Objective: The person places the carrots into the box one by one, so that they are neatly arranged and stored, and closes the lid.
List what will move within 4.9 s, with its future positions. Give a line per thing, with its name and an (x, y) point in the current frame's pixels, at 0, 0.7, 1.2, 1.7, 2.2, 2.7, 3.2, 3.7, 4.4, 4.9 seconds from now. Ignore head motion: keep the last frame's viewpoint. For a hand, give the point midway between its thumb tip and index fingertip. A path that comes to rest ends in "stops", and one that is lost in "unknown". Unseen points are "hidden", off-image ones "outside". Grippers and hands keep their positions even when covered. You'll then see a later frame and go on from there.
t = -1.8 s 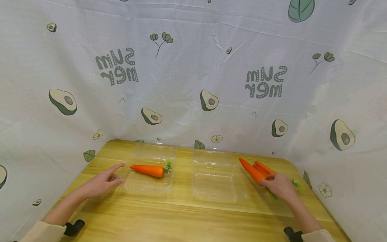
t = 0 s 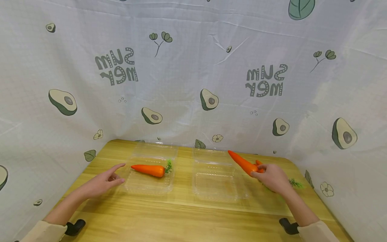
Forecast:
orange toy carrot with green leaves: (245, 165) (238, 163) (233, 161) (228, 161) (222, 160) (214, 159) (208, 158) (199, 157) (186, 158) (177, 159)
right hand: (262, 173) (254, 171) (250, 170) (245, 169) (239, 166) (231, 165) (224, 164) (215, 164) (202, 164) (194, 165)

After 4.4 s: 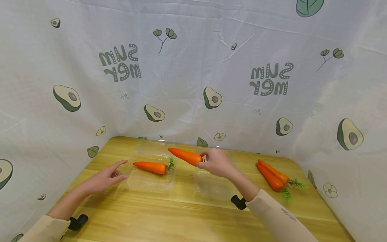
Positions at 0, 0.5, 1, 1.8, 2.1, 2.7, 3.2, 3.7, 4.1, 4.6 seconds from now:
orange toy carrot with green leaves: (188, 157) (180, 157) (172, 157) (159, 160) (155, 162) (151, 168) (149, 174) (148, 176) (147, 178) (147, 179)
right hand: (204, 163) (196, 163) (189, 163) (177, 165) (173, 167) (170, 173) (169, 177) (166, 180) (164, 180) (161, 179)

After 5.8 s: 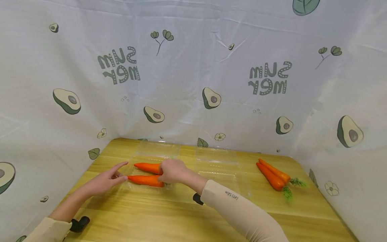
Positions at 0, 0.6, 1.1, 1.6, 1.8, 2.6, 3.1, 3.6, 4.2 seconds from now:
left hand: (134, 171) (131, 170) (134, 167) (142, 164) (146, 165) (165, 175) (177, 182) (191, 188) (203, 191)
right hand: (167, 182) (170, 175) (176, 173) (186, 170) (191, 169) (205, 170) (212, 170) (218, 170) (227, 171)

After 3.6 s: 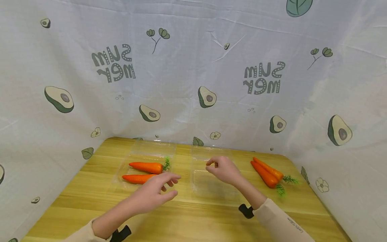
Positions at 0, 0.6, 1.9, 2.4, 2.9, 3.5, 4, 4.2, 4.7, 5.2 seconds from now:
left hand: (187, 187) (199, 189) (201, 179) stops
right hand: (213, 169) (223, 169) (240, 170) (247, 170) (253, 169) (263, 170) (270, 172) (272, 173) (275, 176) (278, 178)

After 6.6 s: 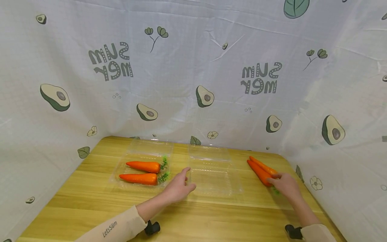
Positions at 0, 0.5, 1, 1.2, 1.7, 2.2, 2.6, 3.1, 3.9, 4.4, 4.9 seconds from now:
orange toy carrot with green leaves: (261, 173) (261, 173) (261, 173) (261, 174) (262, 174) (261, 174) (261, 174) (261, 174) (259, 169) (254, 166) (250, 163)
right hand: (279, 179) (279, 182) (279, 183) (279, 183) (278, 183) (277, 183) (277, 183) (278, 183) (277, 177) (273, 173) (268, 171)

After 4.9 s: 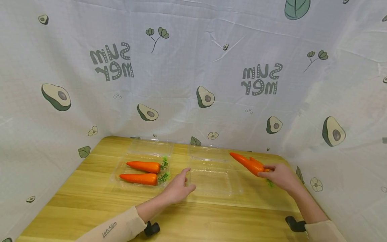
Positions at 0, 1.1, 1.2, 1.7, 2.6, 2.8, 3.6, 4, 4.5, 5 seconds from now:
orange toy carrot with green leaves: (250, 164) (237, 167) (236, 167) (230, 169) (222, 171) (221, 171) (217, 172) (214, 171) stops
right hand: (268, 172) (255, 173) (254, 173) (249, 174) (240, 175) (239, 175) (235, 174) (233, 174) stops

